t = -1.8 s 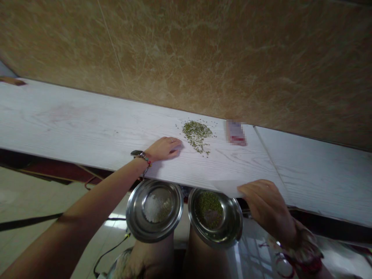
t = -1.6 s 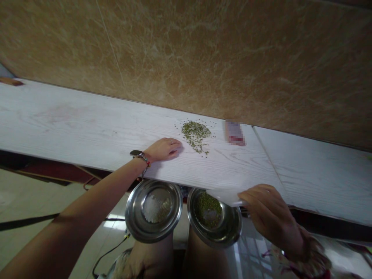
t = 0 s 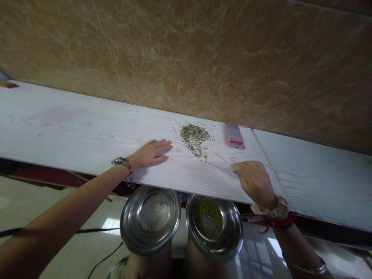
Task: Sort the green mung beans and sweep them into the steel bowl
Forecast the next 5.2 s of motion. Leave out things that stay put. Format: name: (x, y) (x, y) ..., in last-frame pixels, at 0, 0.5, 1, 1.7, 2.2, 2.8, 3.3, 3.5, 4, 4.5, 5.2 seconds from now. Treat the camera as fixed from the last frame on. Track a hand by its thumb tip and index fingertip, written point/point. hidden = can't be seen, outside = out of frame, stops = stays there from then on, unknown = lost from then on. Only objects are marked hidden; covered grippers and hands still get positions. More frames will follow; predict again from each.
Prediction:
translucent plastic scraper: (224, 168) (224, 169) (226, 169) (226, 176) (222, 169) (221, 170) (219, 173) (218, 177) (232, 171) (207, 173) (224, 179)
left hand: (167, 157)/(171, 148) (167, 157)/(172, 148) (167, 157)/(171, 148) (167, 157)/(171, 148) (167, 157)/(171, 148) (167, 157)/(171, 149) (168, 157)/(171, 148) (167, 157)/(171, 149) (166, 156)/(169, 148) (164, 155)/(168, 148) (153, 155)/(158, 147)
right hand: (236, 168)/(229, 169) (236, 171)/(230, 171) (238, 170)/(232, 170) (240, 179)/(234, 178) (234, 172)/(229, 171) (232, 171)/(226, 170) (233, 175)/(226, 175) (233, 179)/(225, 181) (241, 173)/(237, 173) (214, 174)/(213, 182) (229, 165)/(229, 172)

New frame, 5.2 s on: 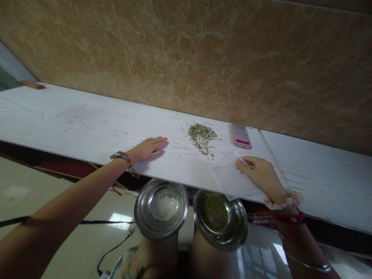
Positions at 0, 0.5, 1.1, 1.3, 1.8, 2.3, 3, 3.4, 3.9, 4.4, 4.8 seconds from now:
translucent plastic scraper: (231, 175) (216, 172) (190, 168) (194, 159) (179, 163) (202, 150) (225, 159) (224, 157) (227, 167) (231, 169) (236, 171)
left hand: (164, 151)/(167, 144) (162, 151)/(166, 144) (161, 151)/(165, 144) (158, 148)/(161, 142) (157, 147)/(160, 140) (157, 147)/(160, 141) (177, 146)/(180, 141) stops
right hand: (236, 161)/(236, 169) (222, 160)/(222, 166) (194, 154)/(195, 160) (195, 147)/(197, 154) (180, 155)/(182, 160) (207, 142)/(204, 142) (237, 159)/(229, 158) (235, 156)/(227, 156) (242, 169)/(233, 170) (245, 173)/(235, 171) (249, 175)/(240, 173)

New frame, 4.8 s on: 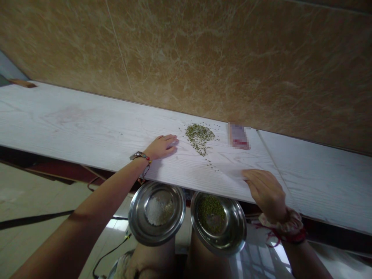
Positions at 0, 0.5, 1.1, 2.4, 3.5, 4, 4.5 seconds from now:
translucent plastic scraper: (234, 173) (235, 171) (237, 177) (239, 175) (243, 186) (239, 188) (233, 192)
left hand: (175, 148)/(177, 142) (175, 148)/(177, 142) (175, 148)/(177, 143) (175, 148)/(177, 143) (175, 148)/(177, 143) (176, 149)/(178, 145) (180, 167)/(186, 154)
right hand: (247, 177)/(238, 175) (248, 176)/(240, 173) (252, 180)/(242, 178) (254, 185)/(242, 179) (256, 192)/(248, 189) (254, 193)/(245, 190) (252, 202)/(243, 202)

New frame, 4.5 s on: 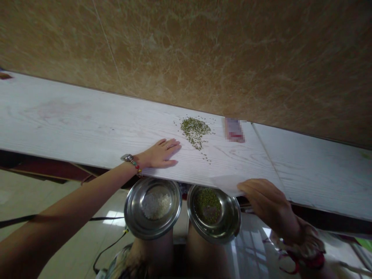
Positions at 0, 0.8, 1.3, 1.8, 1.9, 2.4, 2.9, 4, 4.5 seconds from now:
translucent plastic scraper: (228, 184) (227, 170) (225, 168) (226, 166) (227, 164) (227, 168) (227, 166) (222, 157) (224, 162)
right hand: (246, 193)/(238, 193) (239, 173)/(233, 173) (239, 173)/(230, 170) (238, 169)/(231, 167) (239, 167)/(232, 166) (240, 172)/(233, 171) (240, 170)/(233, 169) (235, 159)/(229, 159) (238, 165)/(230, 165)

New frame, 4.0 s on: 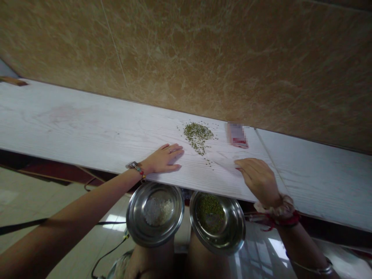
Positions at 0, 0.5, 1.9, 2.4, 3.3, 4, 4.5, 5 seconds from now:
translucent plastic scraper: (227, 164) (229, 169) (226, 174) (227, 171) (223, 167) (222, 173) (222, 176) (220, 180)
right hand: (240, 166)/(234, 165) (243, 172)/(235, 172) (240, 177)/(231, 175) (239, 172)/(232, 172) (235, 168)/(229, 169) (236, 174)/(229, 175) (236, 178)/(229, 178) (235, 184)/(226, 185)

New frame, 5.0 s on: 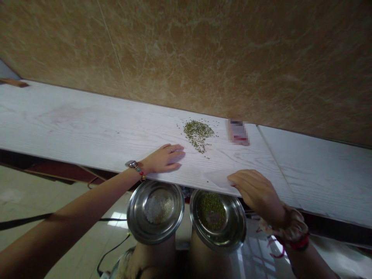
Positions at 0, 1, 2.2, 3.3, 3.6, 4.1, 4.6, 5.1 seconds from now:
translucent plastic scraper: (219, 178) (223, 179) (219, 165) (218, 163) (219, 162) (221, 166) (224, 164) (227, 160)
right hand: (235, 182)/(225, 183) (238, 180)/(228, 179) (231, 168)/(224, 166) (228, 166)/(223, 164) (228, 165)/(224, 163) (234, 167)/(225, 168) (238, 166)/(229, 166) (237, 164)/(232, 164)

